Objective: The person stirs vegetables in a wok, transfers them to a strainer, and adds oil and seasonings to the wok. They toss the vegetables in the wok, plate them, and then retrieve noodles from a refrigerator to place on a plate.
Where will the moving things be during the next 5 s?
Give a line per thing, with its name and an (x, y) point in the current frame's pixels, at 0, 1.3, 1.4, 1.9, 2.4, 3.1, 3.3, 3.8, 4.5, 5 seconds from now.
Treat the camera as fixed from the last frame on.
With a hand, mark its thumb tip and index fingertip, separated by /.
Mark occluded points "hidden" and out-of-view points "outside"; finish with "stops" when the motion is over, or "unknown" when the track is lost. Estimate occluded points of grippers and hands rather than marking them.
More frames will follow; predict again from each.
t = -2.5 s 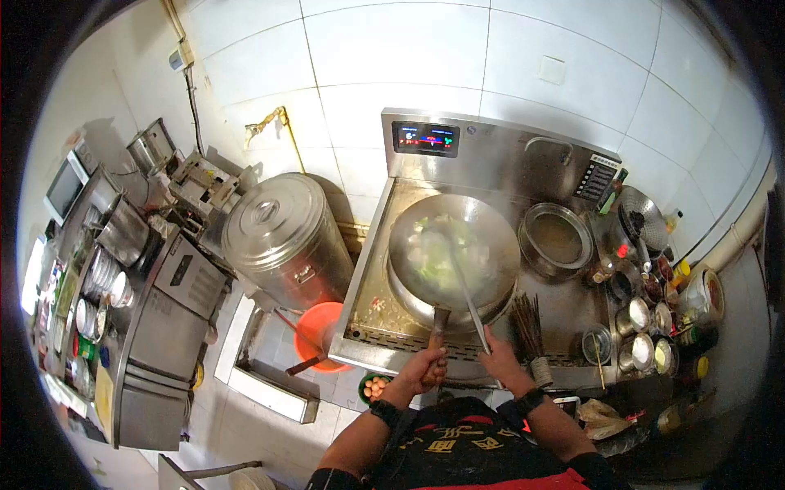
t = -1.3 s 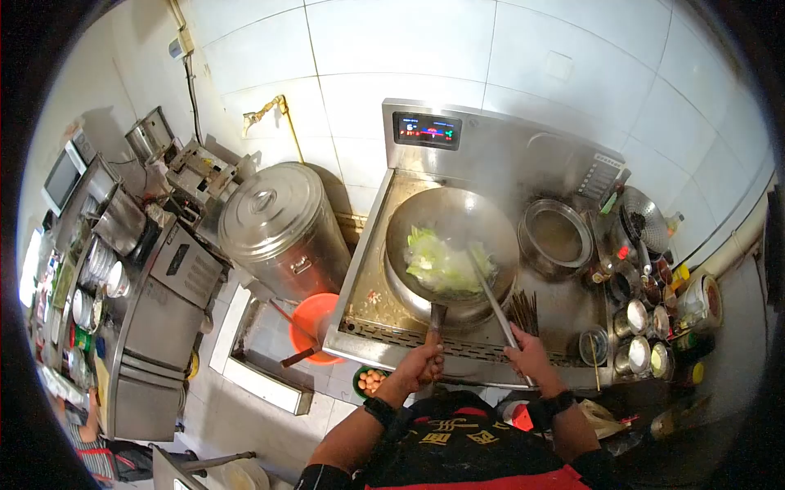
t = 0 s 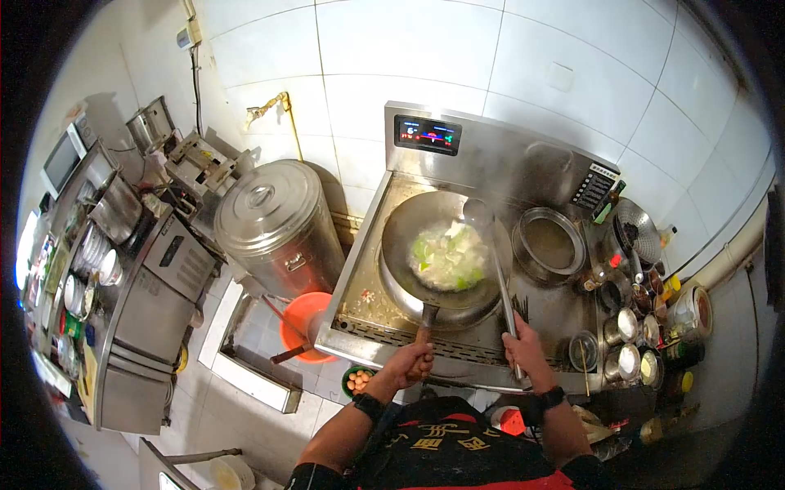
long-handled steel ladle: (500, 279) (482, 300) (469, 306) (463, 316) (475, 314) (467, 320) (469, 319) (467, 321) (471, 330) (474, 289)
right hand: (505, 337)/(511, 312) (508, 377)/(517, 344) (502, 382)/(508, 352) (486, 365)/(480, 347) (505, 386)/(507, 359) (510, 397)/(504, 368) (508, 399)/(505, 369) (500, 389)/(502, 359) (512, 407)/(513, 373) (495, 355)/(498, 327)

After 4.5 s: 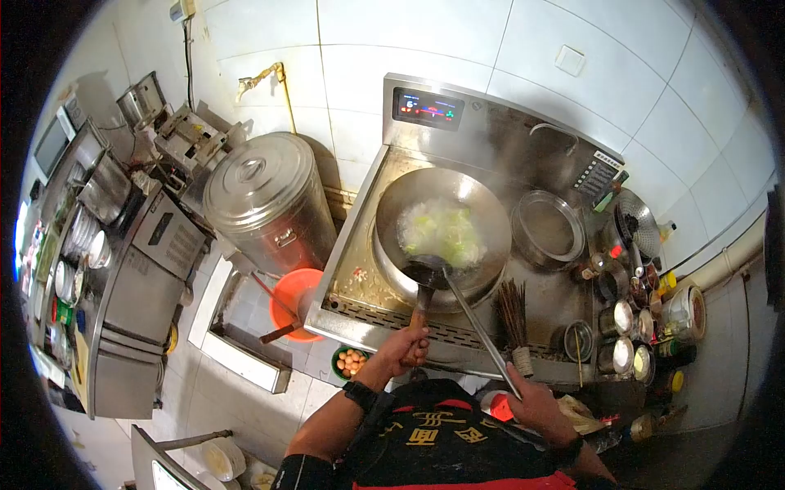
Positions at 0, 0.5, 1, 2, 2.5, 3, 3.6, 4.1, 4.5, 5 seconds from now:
long-handled steel ladle: (470, 316) (473, 272) (463, 296) (455, 289) (492, 282) (498, 280) (482, 304) (501, 262) (463, 298) (487, 292)
right hand: (509, 399)/(512, 364) (492, 342)/(496, 313) (487, 364)/(492, 332) (479, 357)/(484, 324) (519, 347)/(518, 319) (501, 336)/(513, 311) (512, 344)/(506, 343) (504, 328)/(510, 299) (472, 332)/(467, 322) (511, 366)/(507, 339)

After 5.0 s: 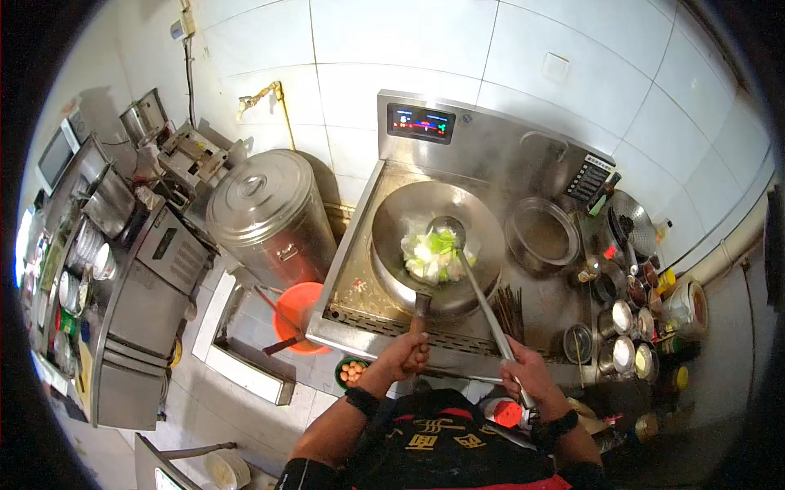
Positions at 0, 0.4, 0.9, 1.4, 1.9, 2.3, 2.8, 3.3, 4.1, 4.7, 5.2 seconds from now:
long-handled steel ladle: (478, 294) (494, 318) (472, 281) (487, 302) (466, 316) (486, 297) (455, 296) (463, 293) (476, 315) (464, 271) (461, 295)
sliced green and white vegetables: (435, 254) (437, 244) (436, 233) (437, 252) (427, 247) (439, 246) (435, 249) (433, 256) (436, 243) (437, 236) (443, 253)
right hand: (504, 365)/(500, 339) (542, 392)/(543, 356) (494, 342)/(496, 317) (486, 342)/(496, 321) (497, 346)/(491, 349) (496, 349)/(497, 325) (474, 361)/(475, 335) (481, 355)/(475, 337) (527, 384)/(523, 349) (487, 338)/(488, 310) (491, 360)/(494, 326)

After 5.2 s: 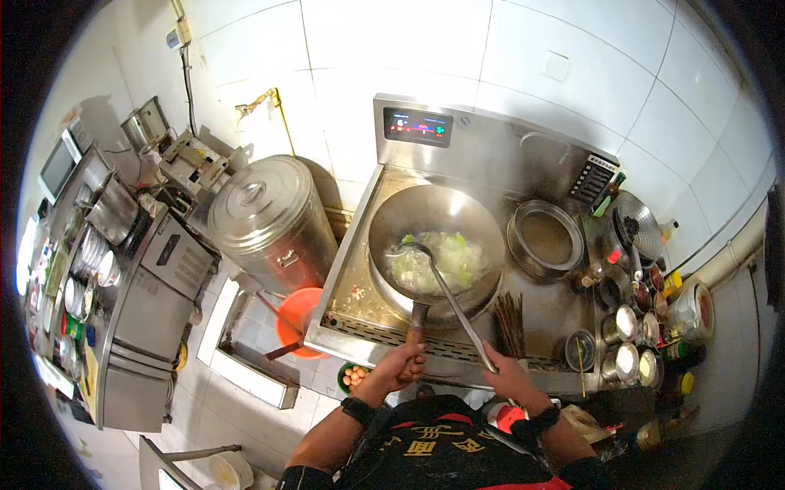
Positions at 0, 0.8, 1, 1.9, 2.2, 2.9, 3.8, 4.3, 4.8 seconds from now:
steel wok with wooden handle: (435, 246) (435, 246) (434, 248) (434, 248) (434, 248) (436, 246) (503, 211) (591, 186) (619, 188)
long-handled steel ladle: (455, 306) (454, 281) (462, 290) (464, 295) (457, 277) (440, 297) (620, 251) (703, 226) (693, 257)
sliced green and white vegetables: (438, 262) (434, 238) (440, 254) (416, 238) (422, 234) (420, 249) (523, 218) (618, 192) (641, 205)
left hand: (420, 346)/(420, 349) (416, 340)/(425, 347) (392, 349)/(410, 359) (410, 380)/(417, 385) (411, 379)/(419, 383) (412, 342)/(431, 350) (522, 309)/(524, 308) (636, 242)/(636, 240) (667, 229)/(665, 233)
right hand: (485, 373)/(489, 337) (477, 349)/(481, 316) (502, 361)/(503, 330) (498, 369)/(499, 339) (480, 347)/(486, 319) (462, 347)/(456, 340) (645, 288)/(636, 291) (716, 253)/(715, 260) (693, 276)/(693, 278)

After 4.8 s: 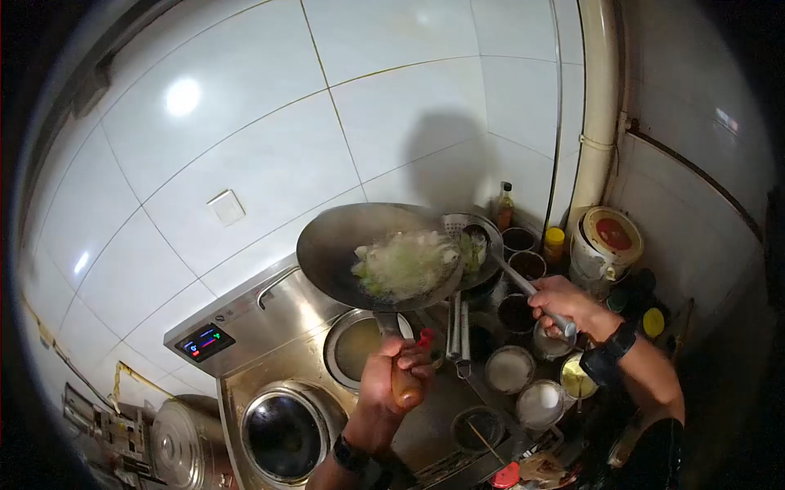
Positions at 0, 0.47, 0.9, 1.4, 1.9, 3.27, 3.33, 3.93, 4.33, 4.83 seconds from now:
steel wok with wooden handle: (380, 257) (394, 243) (401, 241) (403, 217) (414, 195) hidden hidden (277, 440) (281, 436) (280, 434)
long-handled steel ladle: (514, 276) (527, 271) (529, 277) (501, 259) (500, 275) hidden hidden (305, 455) (306, 458) (289, 473)
sliced green and white vegetables: (406, 263) (422, 252) (434, 257) (453, 256) (469, 261) stops
left hand: (397, 339)/(395, 349) (422, 315)/(416, 325) (431, 312)/(426, 321) (436, 324)/(437, 329) (430, 329)/(424, 334) unknown
right hand: (531, 302)/(533, 303) (554, 318)/(543, 298) (557, 325)/(551, 304) (545, 328)/(542, 298) (555, 337)/(547, 308) unknown

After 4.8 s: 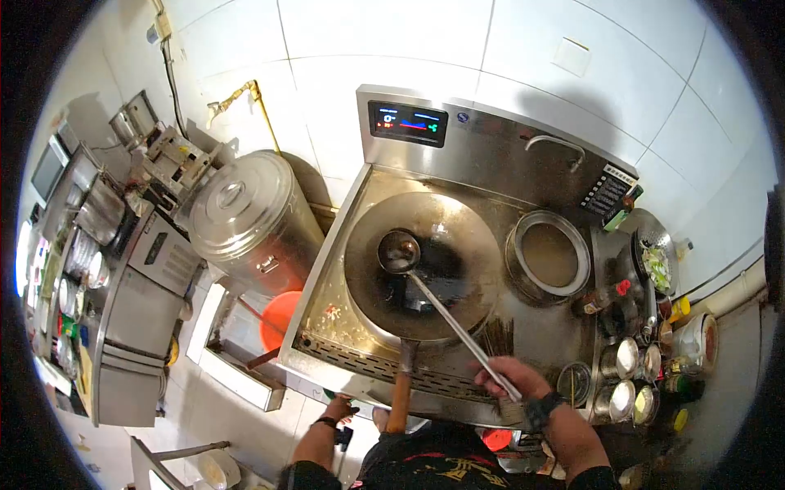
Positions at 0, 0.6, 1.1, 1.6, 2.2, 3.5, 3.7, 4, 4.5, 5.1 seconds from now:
long-handled steel ladle: (446, 316) (480, 325) (494, 328) (627, 291) (702, 307) (712, 281) (713, 288) (718, 298) (704, 321) (680, 312)
perforated steel strainer: (654, 254) (654, 254) (654, 254) (654, 254) (654, 254) (654, 254) (654, 254) (654, 256) (673, 247) (678, 241)
sliced green and white vegetables: (655, 267) (655, 267) (655, 267) (655, 267) (655, 267) (655, 267) (655, 267) (658, 267) (679, 259) (683, 254)
left hand: (362, 408)/(359, 410) (381, 400)/(382, 398) (373, 404)/(373, 398) (358, 206)/(340, 178) (616, 336)/(608, 336) (548, 331)/(540, 311) (665, 303)/(651, 306) (662, 311)/(662, 324) (689, 295)/(688, 307) (698, 279)/(693, 294)
right hand: (488, 364)/(475, 366) (510, 413)/(516, 398) (527, 413)/(534, 393) (619, 376)/(607, 361) (689, 361)/(686, 350) (712, 325)/(705, 313) (712, 325)/(704, 316) (715, 332)/(710, 324) (698, 340)/(695, 347) (676, 324)/(674, 332)

